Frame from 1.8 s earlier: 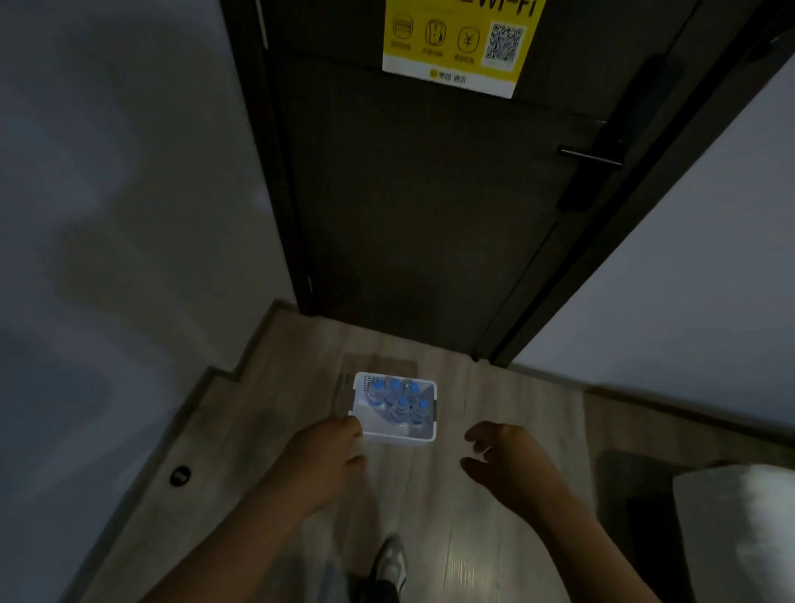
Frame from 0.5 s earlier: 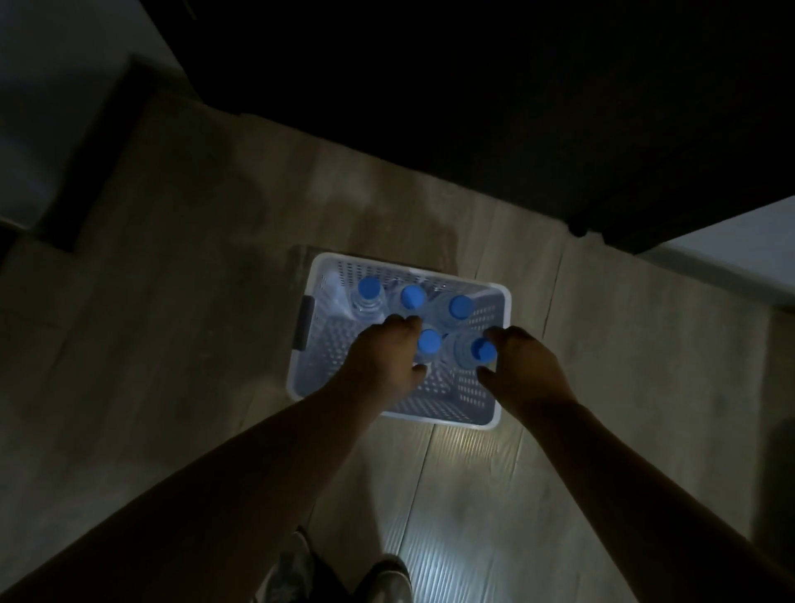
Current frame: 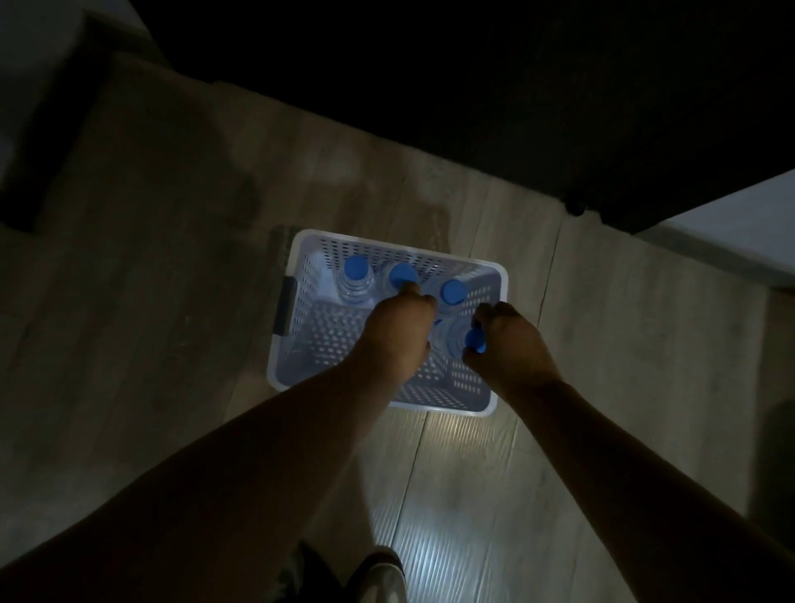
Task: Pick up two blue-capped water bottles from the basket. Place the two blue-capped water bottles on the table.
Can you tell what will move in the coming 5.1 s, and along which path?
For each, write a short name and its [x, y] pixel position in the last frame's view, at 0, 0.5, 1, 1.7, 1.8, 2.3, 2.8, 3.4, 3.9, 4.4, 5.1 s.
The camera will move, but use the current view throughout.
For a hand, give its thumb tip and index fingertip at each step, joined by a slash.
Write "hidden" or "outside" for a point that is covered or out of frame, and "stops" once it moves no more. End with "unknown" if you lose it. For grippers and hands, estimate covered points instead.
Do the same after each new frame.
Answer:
blue-capped water bottle: [425, 336] [365, 378] hidden hidden hidden hidden hidden hidden hidden hidden hidden
blue-capped water bottle: [462, 338] [472, 385] hidden hidden hidden hidden hidden hidden hidden hidden hidden
left hand: [427, 330]/[425, 302] [375, 405]/[364, 359] unknown
right hand: [460, 348]/[471, 320] [472, 421]/[491, 366] unknown

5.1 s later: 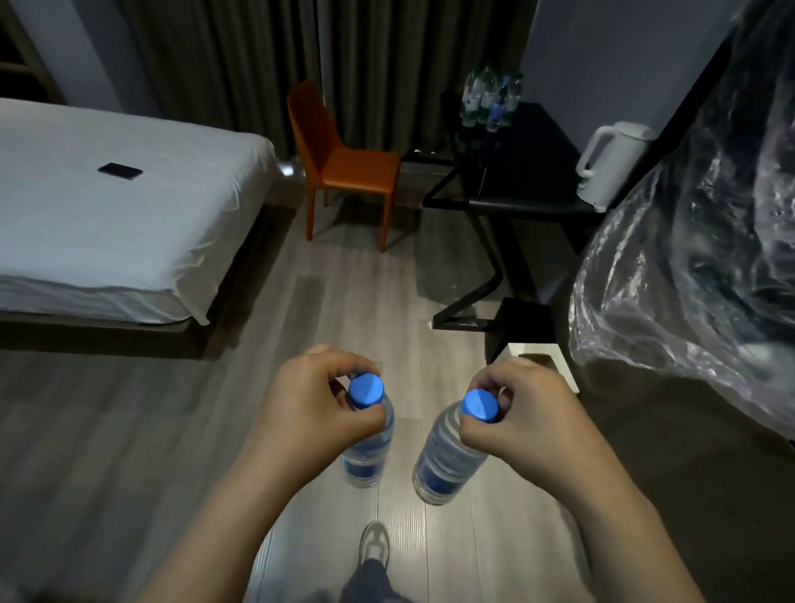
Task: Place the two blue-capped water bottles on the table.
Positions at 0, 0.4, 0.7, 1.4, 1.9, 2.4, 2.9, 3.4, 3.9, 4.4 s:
blue-capped water bottle: [368, 440] [393, 283] [411, 236] [424, 146] [438, 110] [437, 94] [434, 83] [461, 76] [472, 91] [486, 99]
blue-capped water bottle: [451, 451] [452, 280] [459, 240] [456, 145] [465, 107] [462, 100] [456, 83] [481, 78] [490, 84] [494, 86]
left hand: [381, 415]/[385, 383] [404, 249]/[406, 232] [421, 195]/[421, 183] [432, 113]/[433, 102] [445, 84]/[445, 74] [444, 69]/[446, 59] [441, 59]/[443, 52] [465, 56]/[468, 51] [478, 72]/[481, 68] [490, 81]/[493, 78]
right hand: [462, 424]/[466, 404] [468, 251]/[473, 244] [467, 202]/[472, 197] [462, 112]/[465, 110] [472, 83]/[475, 81] [465, 76]/[469, 73] [459, 64]/[463, 60] [483, 62]/[488, 59] [493, 71]/[497, 67] [494, 75]/[500, 72]

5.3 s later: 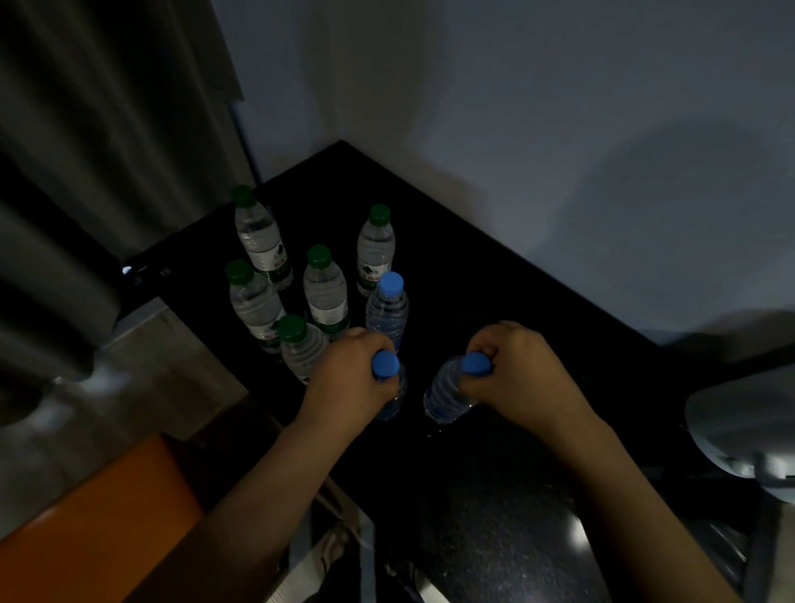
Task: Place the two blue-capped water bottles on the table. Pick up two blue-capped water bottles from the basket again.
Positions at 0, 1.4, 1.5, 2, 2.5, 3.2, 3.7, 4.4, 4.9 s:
left hand: [394, 377]/[392, 357] [407, 384]/[393, 343] [402, 405]/[389, 364] [413, 483]/[413, 444] outside/[605, 578] outside unknown
right hand: [461, 382]/[469, 365] [494, 440]/[495, 407] [491, 446]/[491, 420] [489, 494]/[498, 488] outside unknown

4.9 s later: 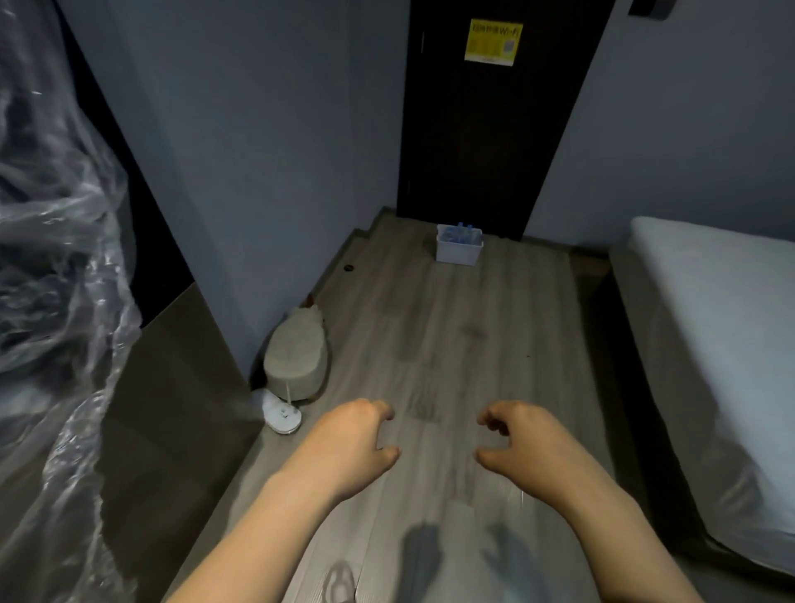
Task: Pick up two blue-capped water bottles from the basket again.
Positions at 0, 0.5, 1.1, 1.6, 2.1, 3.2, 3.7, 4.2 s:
left hand: [402, 439]/[397, 402] [409, 282]/[408, 269] [430, 211]/[426, 208] [456, 173]/[452, 172] [462, 142]/[459, 142] [478, 125]/[475, 126] [469, 136]/[465, 139] [462, 163]/[458, 165]
right hand: [474, 448]/[474, 413] [453, 300]/[458, 285] [463, 227]/[466, 219] [487, 188]/[488, 183] [485, 157]/[487, 155] [499, 137]/[498, 136] [491, 143]/[490, 142] [485, 166]/[484, 166]

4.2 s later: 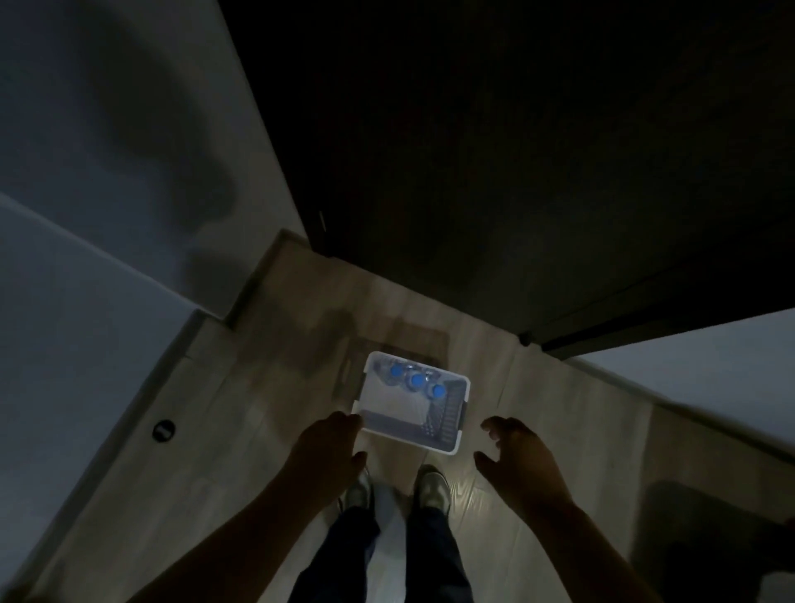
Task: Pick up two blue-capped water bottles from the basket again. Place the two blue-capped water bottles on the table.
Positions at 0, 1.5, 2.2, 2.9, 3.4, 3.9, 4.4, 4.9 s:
blue-capped water bottle: [414, 380] [415, 393] [393, 408] [295, 400] [142, 558] hidden hidden hidden
blue-capped water bottle: [435, 389] [437, 394] [446, 398] [404, 391] [295, 409] hidden hidden hidden
left hand: [375, 443]/[369, 413] [419, 388]/[419, 372] [404, 413]/[392, 394] [296, 444]/[246, 413] unknown
right hand: [470, 453]/[475, 419] [436, 397]/[442, 384] [443, 405]/[457, 393] [396, 431]/[418, 405] unknown

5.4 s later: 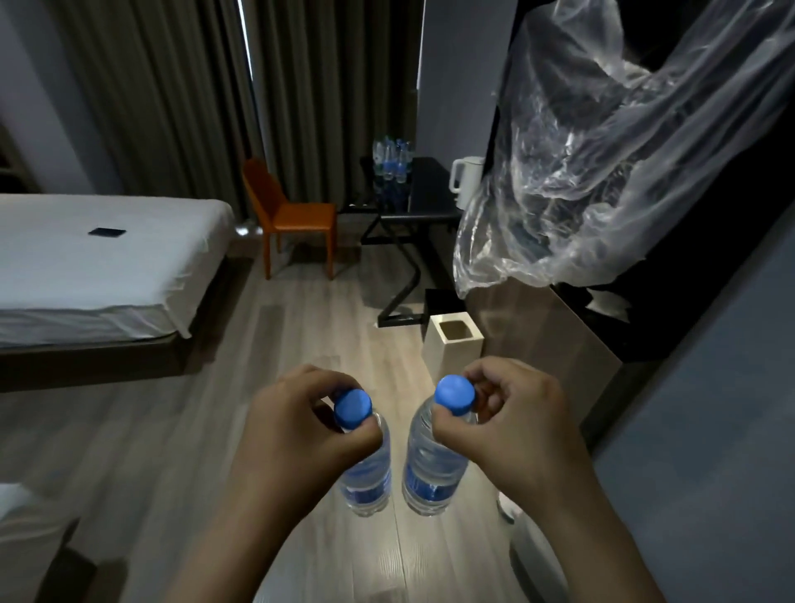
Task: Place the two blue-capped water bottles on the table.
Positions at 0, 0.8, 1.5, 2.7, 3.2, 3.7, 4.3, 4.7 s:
blue-capped water bottle: [364, 463] [304, 251] [326, 185] [316, 142] [328, 129] [339, 129] [347, 128] [362, 134]
blue-capped water bottle: [437, 454] [338, 247] [350, 182] [333, 144] [343, 129] [354, 133] [359, 130] [372, 136]
left hand: [372, 431]/[368, 398] [314, 234]/[312, 223] [331, 174]/[329, 167] [321, 136]/[321, 129] [332, 124]/[332, 119] [343, 125]/[343, 119] [352, 127]/[353, 123] [366, 133]/[368, 129]
right hand: [435, 415]/[455, 396] [344, 232]/[353, 227] [351, 172]/[358, 171] [335, 135]/[340, 136] [345, 125]/[350, 124] [356, 127]/[361, 127] [361, 128]/[365, 126] [374, 135]/[377, 133]

